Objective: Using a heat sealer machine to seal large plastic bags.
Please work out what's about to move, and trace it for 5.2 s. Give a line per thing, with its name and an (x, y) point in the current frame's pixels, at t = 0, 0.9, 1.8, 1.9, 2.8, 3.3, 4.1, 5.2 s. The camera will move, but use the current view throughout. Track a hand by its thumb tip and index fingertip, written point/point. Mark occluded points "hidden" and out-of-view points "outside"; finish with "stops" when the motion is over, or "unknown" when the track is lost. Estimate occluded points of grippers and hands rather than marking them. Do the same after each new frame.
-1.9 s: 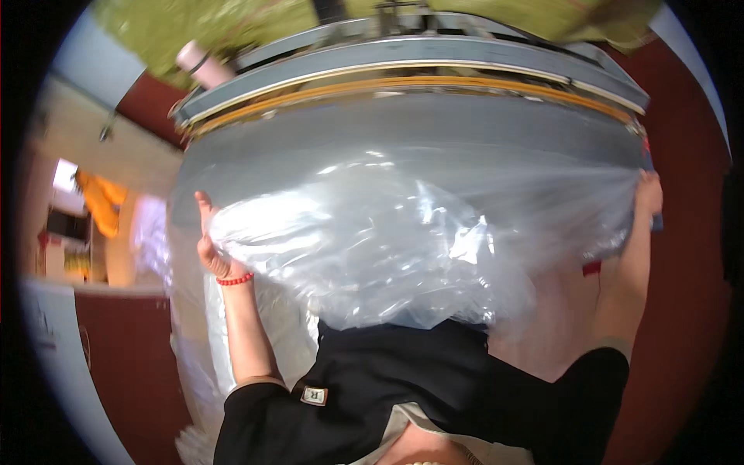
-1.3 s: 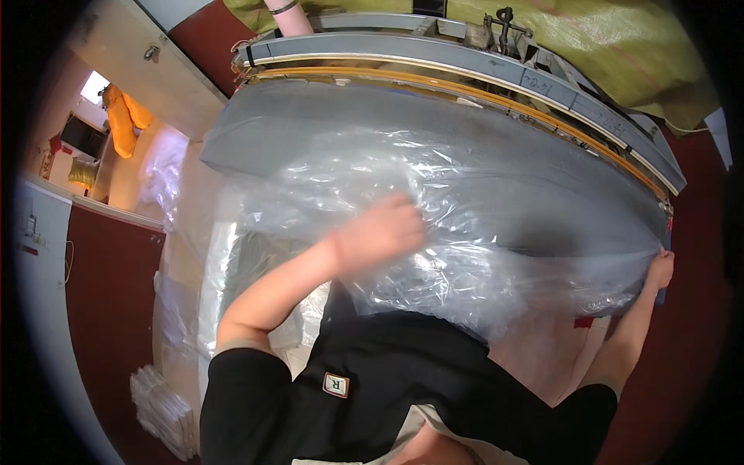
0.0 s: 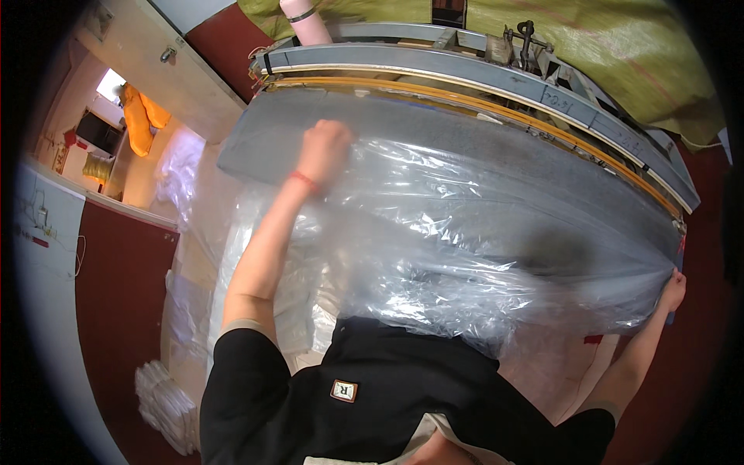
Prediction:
large clear plastic bag: (436, 244) (437, 251) (452, 256) (464, 251) (510, 217) (487, 220) (437, 245) (417, 226)
left hand: (350, 138)/(346, 136) (338, 132)/(332, 120) (346, 147)/(339, 145) (328, 132)/(324, 134) (301, 82)/(302, 85) (296, 91)/(295, 110) (427, 149)/(419, 140) (288, 134)/(277, 121)
right hand: (677, 268)/(677, 275) (690, 311)/(688, 310) (695, 306)/(693, 306) (698, 282)/(696, 284) (679, 216)/(679, 224) (673, 226)/(674, 227) (464, 149)/(462, 122) (678, 275)/(678, 281)

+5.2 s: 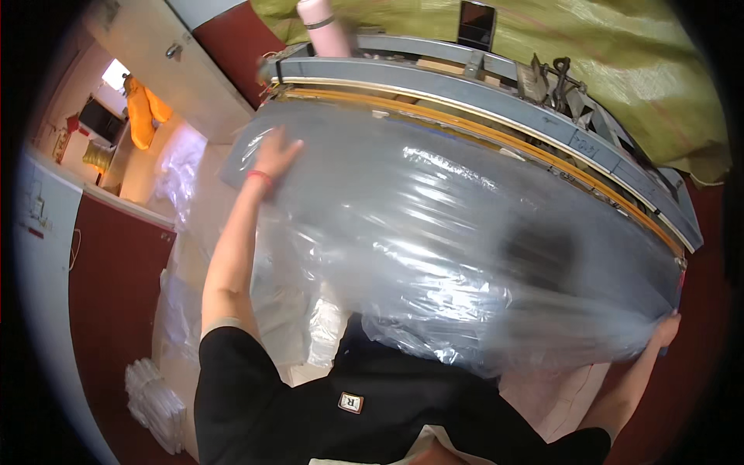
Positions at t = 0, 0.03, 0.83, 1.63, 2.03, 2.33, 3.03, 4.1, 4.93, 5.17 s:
large clear plastic bag: (430, 256) (436, 255) (537, 276) (470, 279) (447, 252) (442, 253) (460, 261) (520, 248) (434, 252) (463, 278)
left hand: (300, 148)/(288, 132) (306, 143)/(291, 123) (618, 351)/(615, 340) (214, 199)/(217, 194) (318, 190)/(322, 158) (353, 183)/(356, 151) (383, 136)/(376, 131) (319, 91)/(323, 99) (267, 185)/(266, 168) (314, 264)/(320, 249)
right hand: (675, 307)/(675, 313) (675, 312)/(676, 316) (674, 302)/(671, 307) (674, 298)/(674, 300) (676, 299)/(675, 303) (676, 304)/(675, 306) (692, 341)/(690, 335) (683, 257)/(682, 259) (582, 209)/(583, 215) (643, 285)/(643, 288)

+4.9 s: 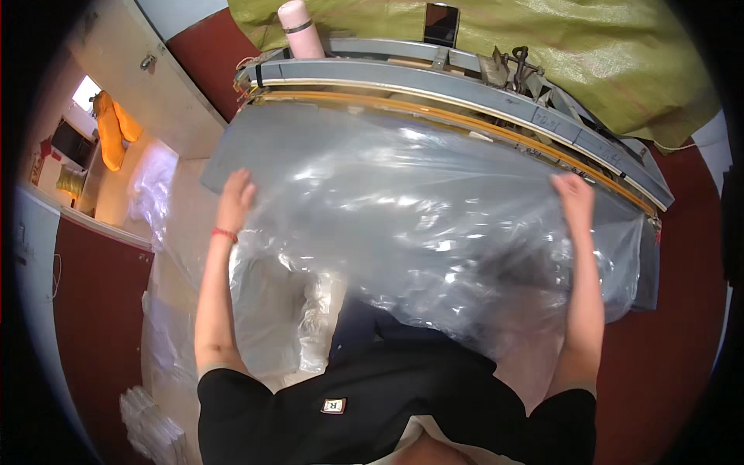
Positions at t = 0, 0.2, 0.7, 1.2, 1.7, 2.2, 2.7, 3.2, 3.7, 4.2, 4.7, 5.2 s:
large clear plastic bag: (418, 232) (448, 256) (444, 259) (430, 256) (431, 258) (435, 260) (436, 260) (453, 248) (478, 222) (471, 227) (463, 255) (445, 264)
left hand: (251, 184)/(249, 168) (302, 258)/(307, 242) (383, 198)/(366, 155) (328, 173)/(329, 152) (334, 188)/(324, 175) (333, 221)/(335, 197) (328, 172)/(312, 159) (316, 135)/(317, 138) (333, 94)/(329, 100) (302, 107)/(299, 105) (387, 139)/(385, 138) (392, 181)/(390, 161)
right hand: (552, 181)/(554, 187) (621, 248)/(621, 251) (627, 256)/(627, 259) (627, 258)/(627, 261) (628, 258)/(629, 263) (627, 256)/(628, 262) (628, 257)/(628, 261) (634, 239)/(632, 239) (623, 193)/(624, 199) (627, 194)/(622, 199) (651, 310)/(653, 309) (424, 142)/(418, 142)

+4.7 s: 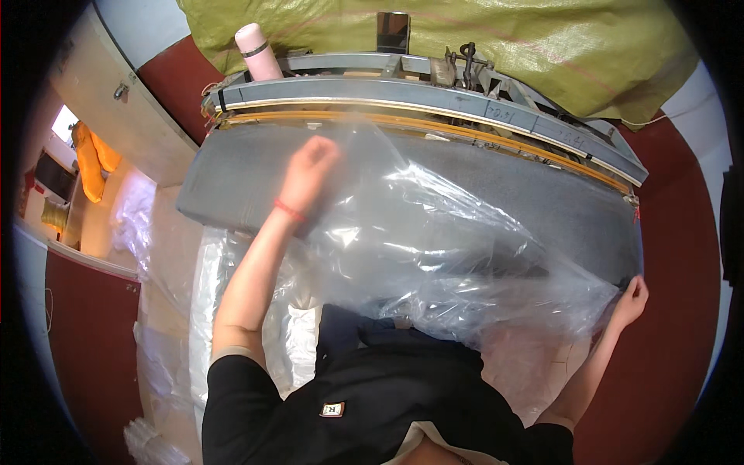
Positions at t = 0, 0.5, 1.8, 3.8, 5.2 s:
large clear plastic bag: (424, 256) (399, 267) (353, 232) (259, 253) (464, 247)
left hand: (336, 155)/(334, 154) (338, 194)/(335, 176) (207, 155)/(198, 150) (244, 413)/(239, 395) (508, 178)/(501, 177)
right hand: (634, 279)/(636, 278) (361, 153)/(357, 154) (628, 222)/(633, 228) (436, 144)/(414, 133) (542, 181)/(540, 179)

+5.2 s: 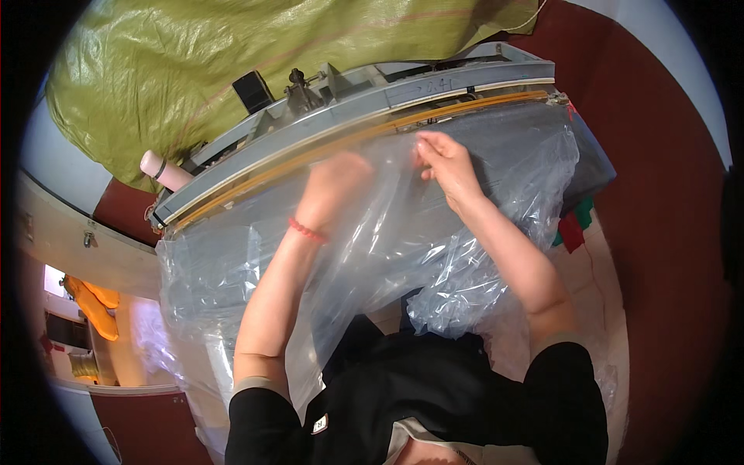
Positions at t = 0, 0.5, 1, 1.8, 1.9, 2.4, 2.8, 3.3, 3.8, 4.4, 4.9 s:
large clear plastic bag: (366, 250) (373, 241) (403, 234) (403, 240) (376, 244) (318, 266) (326, 263) (330, 265) (365, 243) (359, 226) (322, 241)
left hand: (372, 168)/(366, 170) (360, 162)/(358, 164) (357, 194)/(353, 195) (281, 279)/(280, 280) (243, 299)/(244, 300) (197, 276)/(191, 272) (234, 248)/(225, 230) (248, 214)/(243, 209) (201, 213)/(206, 216) (190, 216)/(194, 219) (185, 228)/(183, 227)
right hand: (419, 146)/(419, 145) (406, 150)/(397, 148) (495, 122)/(495, 131) (555, 126)/(561, 129) (557, 124)/(561, 127) (568, 122)/(574, 126) (574, 124)/(580, 127) (625, 138)/(620, 137) (553, 99)/(555, 102) (524, 96)/(529, 99) (473, 81)/(484, 74)

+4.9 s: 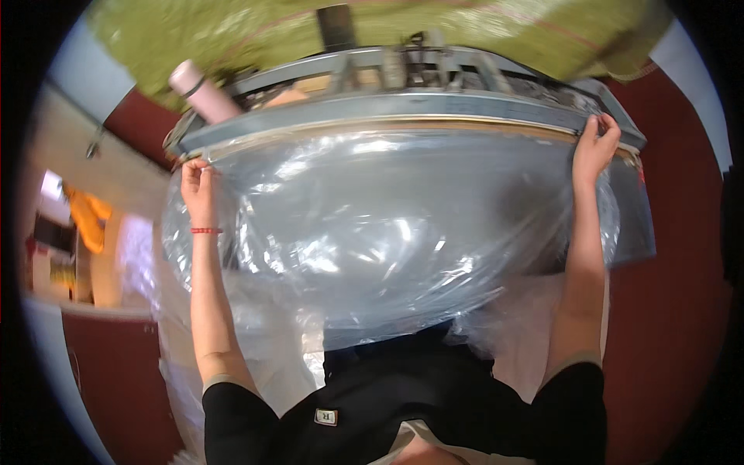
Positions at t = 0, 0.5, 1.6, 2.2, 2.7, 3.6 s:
large clear plastic bag: (389, 238) (351, 258) (399, 261) (414, 243) (417, 237) (425, 279)
left hand: (205, 171)/(203, 170) (219, 230)/(210, 223) (263, 182)/(259, 172) (214, 160)/(218, 164) (209, 160)/(211, 162) (371, 343)/(374, 337)
right hand: (584, 119)/(595, 117) (489, 170)/(495, 169) (626, 216)/(628, 223) (593, 140)/(592, 144) (606, 144)/(608, 145) (644, 198)/(639, 192)

